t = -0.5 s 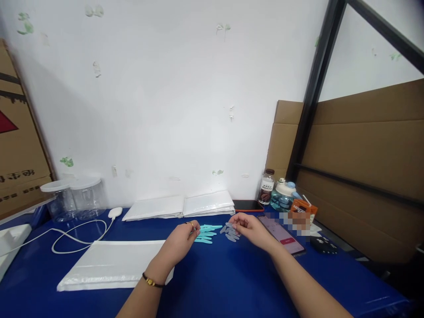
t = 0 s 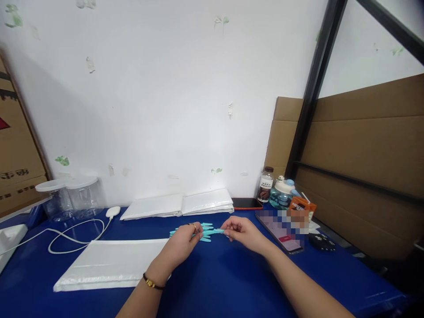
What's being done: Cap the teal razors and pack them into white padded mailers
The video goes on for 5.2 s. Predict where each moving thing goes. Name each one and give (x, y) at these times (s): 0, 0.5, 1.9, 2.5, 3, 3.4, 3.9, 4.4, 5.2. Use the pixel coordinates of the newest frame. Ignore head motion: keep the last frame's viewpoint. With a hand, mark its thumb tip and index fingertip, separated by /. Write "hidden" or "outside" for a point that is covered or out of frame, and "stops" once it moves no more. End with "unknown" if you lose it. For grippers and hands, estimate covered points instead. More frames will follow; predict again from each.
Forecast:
teal razor: (207, 232) (212, 260) stops
teal razor: hidden hidden hidden (200, 228) (207, 229) (208, 229) (207, 245) stops
left hand: (201, 234)/(202, 240) (194, 238)/(195, 236) (190, 236)/(193, 233) (194, 228)/(195, 232) (204, 229)/(203, 241) (206, 230)/(205, 241) (197, 237)/(199, 235) (195, 234)/(194, 238) (202, 232)/(203, 235)
right hand: (224, 233)/(223, 232) (233, 234)/(233, 235) (239, 228)/(237, 229) (230, 238)/(229, 237) (232, 220)/(226, 220) (226, 226)/(221, 227) (235, 225)/(233, 228) (231, 229)/(230, 231) (223, 233)/(222, 229)

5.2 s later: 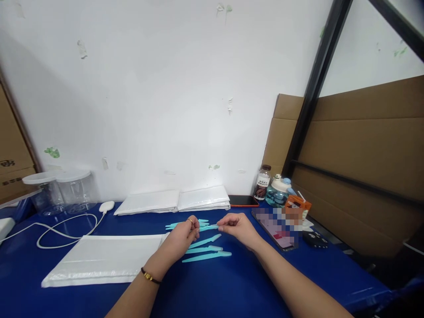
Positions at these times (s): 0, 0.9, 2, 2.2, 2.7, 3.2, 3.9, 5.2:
teal razor: (204, 228) (200, 236) (200, 236) (200, 236) hidden hidden hidden hidden
teal razor: hidden (193, 226) (201, 221) (204, 224) (206, 232) (200, 239) hidden hidden
left hand: (197, 229)/(199, 232) (186, 226)/(186, 226) (198, 221)/(199, 231) (200, 226)/(201, 236) (205, 231)/(205, 241) (188, 231)/(190, 231) (194, 222)/(194, 229) (201, 237)/(199, 237)
right hand: (219, 230)/(218, 226) (228, 228)/(229, 228) (225, 220)/(224, 220) (225, 221)/(223, 221) (219, 230)/(217, 229) (230, 224)/(226, 224) (222, 222)/(222, 226) (223, 224)/(221, 225)

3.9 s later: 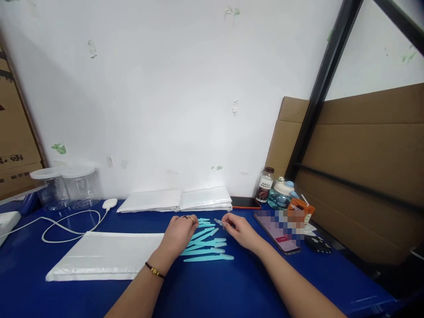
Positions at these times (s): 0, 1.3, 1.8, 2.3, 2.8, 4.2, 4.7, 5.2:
teal razor: hidden (194, 220) (194, 220) (194, 220) (194, 220) (196, 225) (200, 221) (205, 222)
left hand: (196, 222)/(196, 228) (202, 237)/(200, 237) (200, 233)/(200, 235) (205, 239)/(204, 240) (190, 227)/(190, 227) (187, 226)/(187, 227) (191, 222)/(191, 224) (196, 224)/(197, 226)
right hand: (224, 223)/(223, 226) (224, 225)/(223, 225) (224, 229)/(224, 230) (219, 239)/(219, 239) (231, 222)/(229, 221) (232, 223)/(233, 223) (226, 218)/(225, 217) (223, 219)/(218, 221)

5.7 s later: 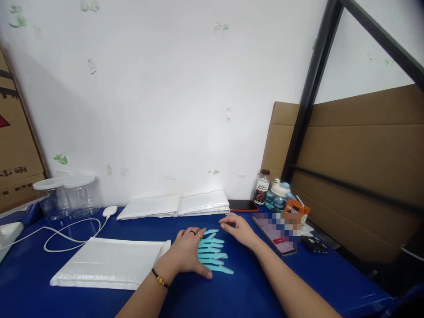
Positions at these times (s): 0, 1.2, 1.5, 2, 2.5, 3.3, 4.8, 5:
white padded mailer: (109, 263) (109, 263) (109, 263) (109, 263) (117, 263) (192, 257) (172, 258) (172, 263)
bunch of teal razors: (209, 253) (224, 242) (224, 246) (254, 260) (246, 255) (249, 230) hidden hidden
right hand: (221, 225)/(219, 223) (211, 233)/(206, 237) (215, 247)/(211, 225) (248, 238)/(247, 248) (244, 230)/(244, 236) (252, 215)/(245, 226) (178, 207)/(175, 198) (187, 224)/(182, 208)

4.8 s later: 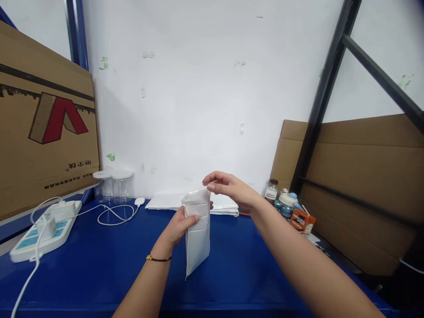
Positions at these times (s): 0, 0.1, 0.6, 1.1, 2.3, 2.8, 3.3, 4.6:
white padded mailer: (197, 230) (199, 230) (211, 232) (206, 255) (212, 182) (215, 198) (221, 197) (221, 197)
white padded mailer: (164, 201) (164, 201) (164, 201) (164, 201) (164, 201) (164, 201) (178, 197) (196, 201)
left hand: (200, 217)/(205, 204) (200, 216)/(205, 206) (204, 240)/(206, 237) (200, 277)/(203, 268) unknown
right hand: (209, 190)/(205, 187) (212, 203)/(208, 194) (223, 242)/(220, 242) (215, 284)/(214, 278) (231, 182)/(230, 184) (205, 199)/(205, 192) (195, 195)/(190, 193) (233, 218)/(234, 228)

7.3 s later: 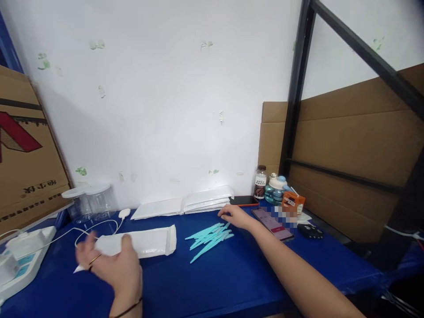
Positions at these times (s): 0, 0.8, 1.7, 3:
teal razor: hidden (207, 222) (195, 221) (195, 221)
right hand: (223, 218)/(219, 218) (216, 222)/(217, 222) (222, 230)/(222, 229) (218, 234)/(219, 233)

